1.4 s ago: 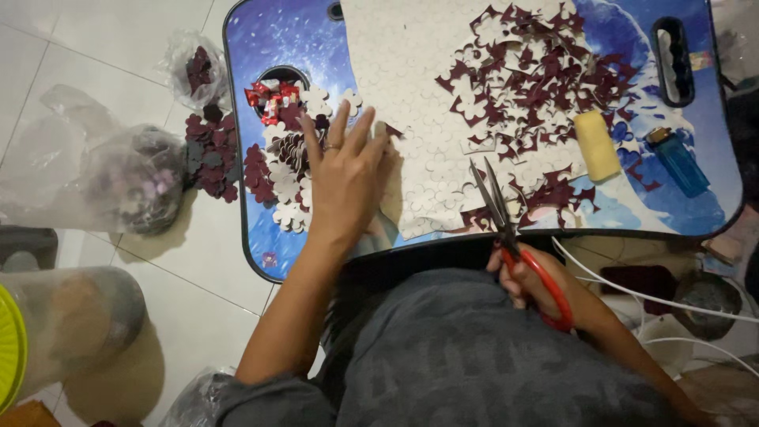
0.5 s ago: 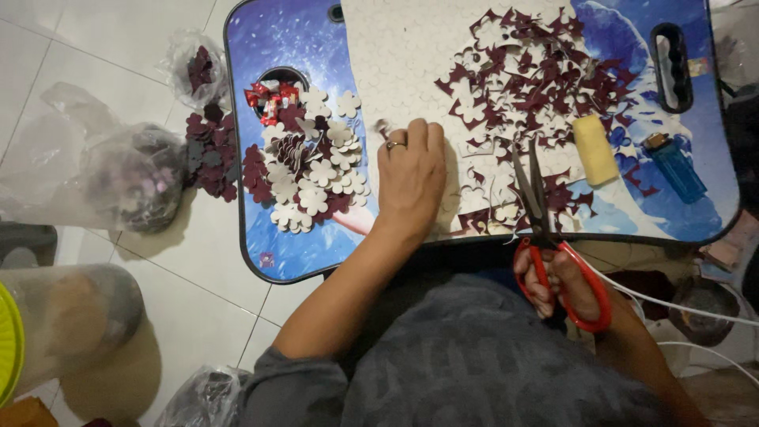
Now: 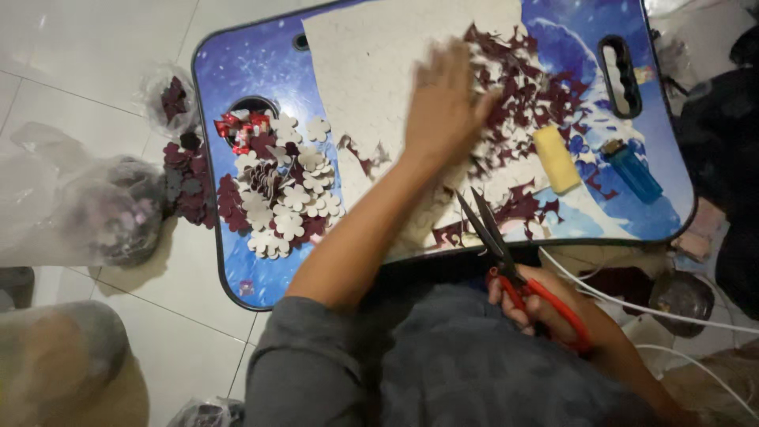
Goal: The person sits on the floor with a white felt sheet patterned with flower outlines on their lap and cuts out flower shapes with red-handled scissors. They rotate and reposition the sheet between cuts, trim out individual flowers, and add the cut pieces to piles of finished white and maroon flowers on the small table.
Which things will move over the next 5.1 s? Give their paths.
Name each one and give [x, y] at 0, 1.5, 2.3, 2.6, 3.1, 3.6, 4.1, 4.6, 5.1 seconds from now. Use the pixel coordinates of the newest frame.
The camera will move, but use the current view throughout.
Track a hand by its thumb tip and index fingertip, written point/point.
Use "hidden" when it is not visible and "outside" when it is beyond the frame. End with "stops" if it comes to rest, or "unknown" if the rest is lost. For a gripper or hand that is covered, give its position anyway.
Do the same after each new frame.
red-handled scissors: [504, 263] [488, 253] [486, 306] [485, 308] [478, 299] [484, 299] [474, 296] [450, 279] [440, 283]
white flower-patterned felt sheet: [421, 113] [421, 113] [402, 113] [396, 101] [395, 80] [399, 115] [400, 125] [391, 126] [379, 130]
left hand: [504, 86]/[467, 38] [398, 187]/[382, 161] [338, 218]/[273, 156] [307, 216]/[227, 134] [295, 193]/[201, 99] [330, 255]/[251, 200] [364, 261]/[353, 217] [373, 267]/[344, 212] [369, 269]/[340, 214]
right hand: [539, 297]/[498, 299] [510, 290]/[487, 294] [497, 354]/[485, 311] [513, 358]/[503, 322] [497, 335]/[472, 298] [506, 342]/[484, 293] [494, 336]/[474, 321] [460, 304]/[444, 314] [454, 306]/[435, 318]

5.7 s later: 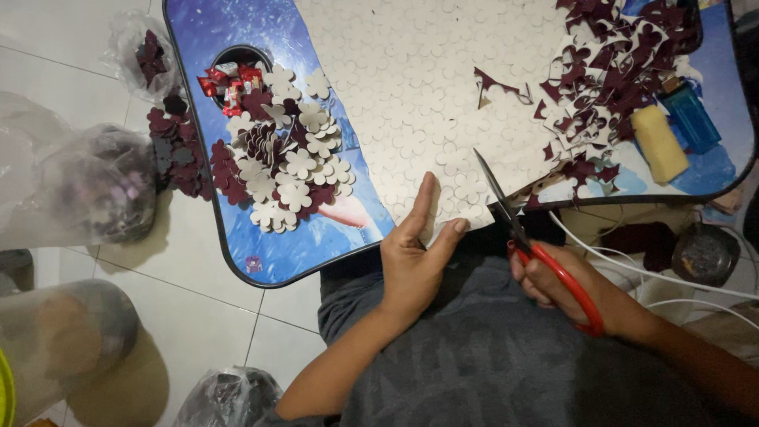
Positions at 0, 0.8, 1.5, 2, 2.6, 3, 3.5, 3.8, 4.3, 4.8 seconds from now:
red-handled scissors: [518, 235] [512, 233] [497, 223] [492, 223] [498, 218] [493, 217] [489, 216] [503, 219] [505, 206] [503, 201]
white flower-patterned felt sheet: [436, 90] [429, 89] [421, 94] [422, 96] [422, 103] [421, 104] [419, 104] [425, 106] [432, 110] [439, 116]
left hand: [460, 225]/[430, 176] [446, 216]/[420, 170] [445, 224]/[420, 178] [442, 226]/[418, 181] [446, 238]/[432, 195] [443, 237]/[428, 195] [413, 231]/[379, 181] [390, 185]/[340, 130] [418, 185]/[392, 125] [429, 194]/[395, 136]
right hand: [528, 262]/[519, 282] [517, 258]/[516, 279] [506, 232]/[492, 268] [496, 239]/[494, 269] [507, 211]/[479, 262] [493, 219]/[482, 265] [495, 221]/[487, 265] [503, 223]/[499, 266] [512, 207]/[514, 264] [509, 200]/[505, 260]

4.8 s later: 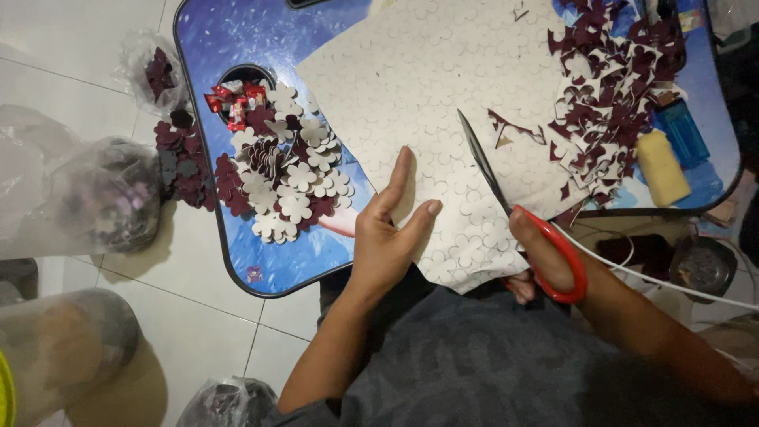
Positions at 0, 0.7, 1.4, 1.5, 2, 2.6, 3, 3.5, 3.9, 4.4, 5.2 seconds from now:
red-handled scissors: [510, 213] [503, 213] [514, 216] [514, 219] [512, 211] [512, 216] [515, 216] [511, 216] [508, 217] [509, 216] [516, 237]
left hand: [438, 207]/[406, 151] [431, 202]/[398, 147] [407, 167]/[372, 118] [407, 161]/[367, 114] [413, 172]/[375, 121] [423, 181]/[386, 130] [422, 183]/[383, 133] [424, 185]/[385, 135] [423, 186]/[382, 136] [418, 185]/[378, 136] [392, 154]/[372, 115]
right hand: [515, 213]/[512, 271] [503, 218]/[512, 273] [524, 223]/[521, 266] [519, 223]/[524, 265] [524, 210]/[521, 261] [531, 218]/[509, 242] [530, 222]/[509, 244] [521, 221]/[525, 254] [516, 224]/[520, 256] [512, 221]/[518, 257] [541, 245]/[515, 267]

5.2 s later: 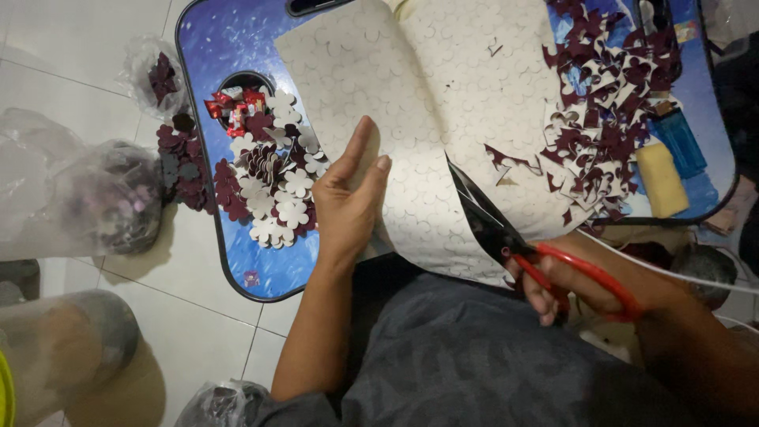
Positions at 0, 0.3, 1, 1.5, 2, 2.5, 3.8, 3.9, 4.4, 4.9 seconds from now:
red-handled scissors: [510, 246] [505, 239] [493, 203] [498, 211] [495, 214] [494, 216] [486, 226] [485, 225] [483, 228] [480, 233]
white flower-patterned felt sheet: [441, 136] [439, 137] [439, 125] [439, 122] [444, 125] [446, 129] [440, 140] [441, 141] [437, 147] [435, 151]
left hand: [385, 161]/[366, 122] [382, 162]/[359, 121] [399, 178]/[375, 133] [396, 183]/[374, 130] [392, 176]/[385, 115] [393, 175]/[390, 116] [389, 196]/[378, 150] [393, 197]/[382, 151] [405, 205]/[385, 163] [406, 216]/[385, 178]
right hand: [535, 255]/[509, 276] [541, 243]/[512, 269] [544, 215]/[502, 254] [524, 231]/[503, 251] [518, 247]/[514, 255] [519, 254]/[523, 258] [533, 249]/[496, 269] [532, 249]/[495, 271] [521, 257]/[487, 274] [513, 266]/[482, 260]

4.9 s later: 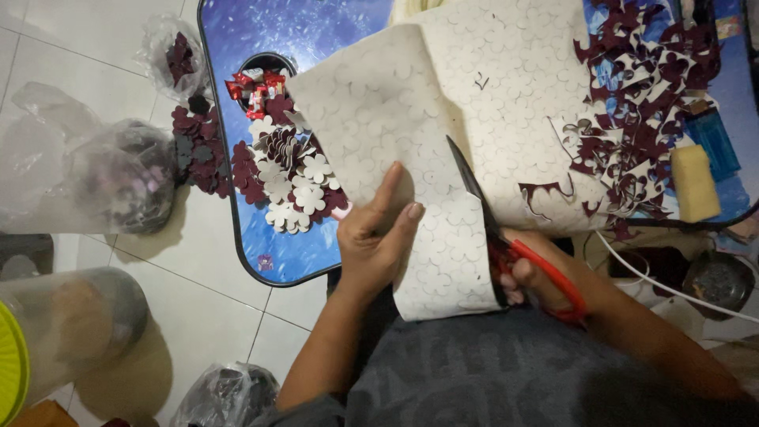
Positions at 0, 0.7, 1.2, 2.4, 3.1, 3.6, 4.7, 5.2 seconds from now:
red-handled scissors: [492, 230] [478, 228] [477, 222] [474, 218] [483, 221] [483, 213] [500, 212] [497, 226]
left hand: [418, 209]/[398, 168] [415, 224]/[391, 189] [410, 224]/[386, 188] [415, 226]/[390, 190] [400, 196]/[373, 160] [407, 196]/[382, 163] [408, 185]/[380, 148] [390, 167]/[363, 131]
right hand: [525, 265]/[491, 258] [498, 266]/[472, 270] [492, 264]/[460, 262] [485, 256]/[485, 276] [497, 249]/[471, 247] [501, 246]/[480, 261] [537, 244]/[507, 244] [533, 257]/[486, 249]

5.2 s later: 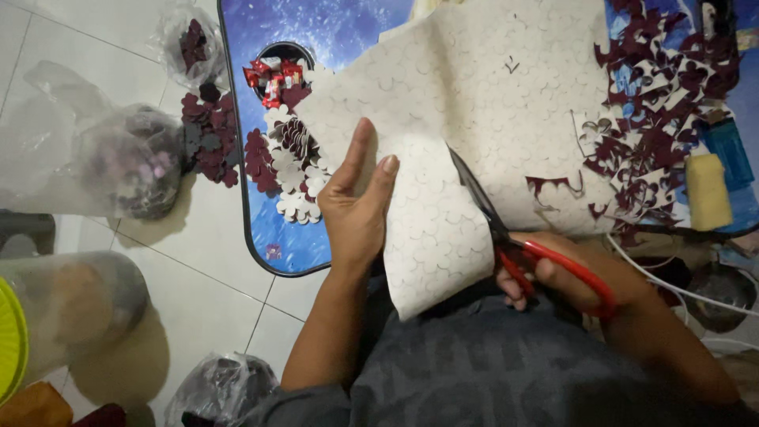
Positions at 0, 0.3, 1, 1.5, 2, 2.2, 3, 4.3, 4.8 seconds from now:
red-handled scissors: [498, 230] [505, 229] [493, 209] [492, 210] [490, 204] [489, 202] [493, 188] [504, 175] [508, 178]
white flower-patterned felt sheet: [460, 140] [458, 134] [470, 139] [473, 139] [471, 135] [471, 136] [475, 131] [481, 131] [485, 132]
left hand: [391, 164]/[365, 126] [386, 164]/[362, 125] [417, 191]/[392, 152] [422, 193]/[393, 154] [416, 191]/[388, 150] [416, 189]/[389, 148] [427, 195]/[403, 156] [439, 205]/[424, 167] [451, 209]/[436, 171]
right hand: [533, 263]/[485, 252] [551, 256]/[505, 266] [534, 243]/[478, 253] [520, 245]/[477, 248] [504, 237]/[489, 246] [501, 232]/[488, 248] [519, 213]/[488, 228] [527, 211]/[507, 221] [531, 209]/[496, 213]

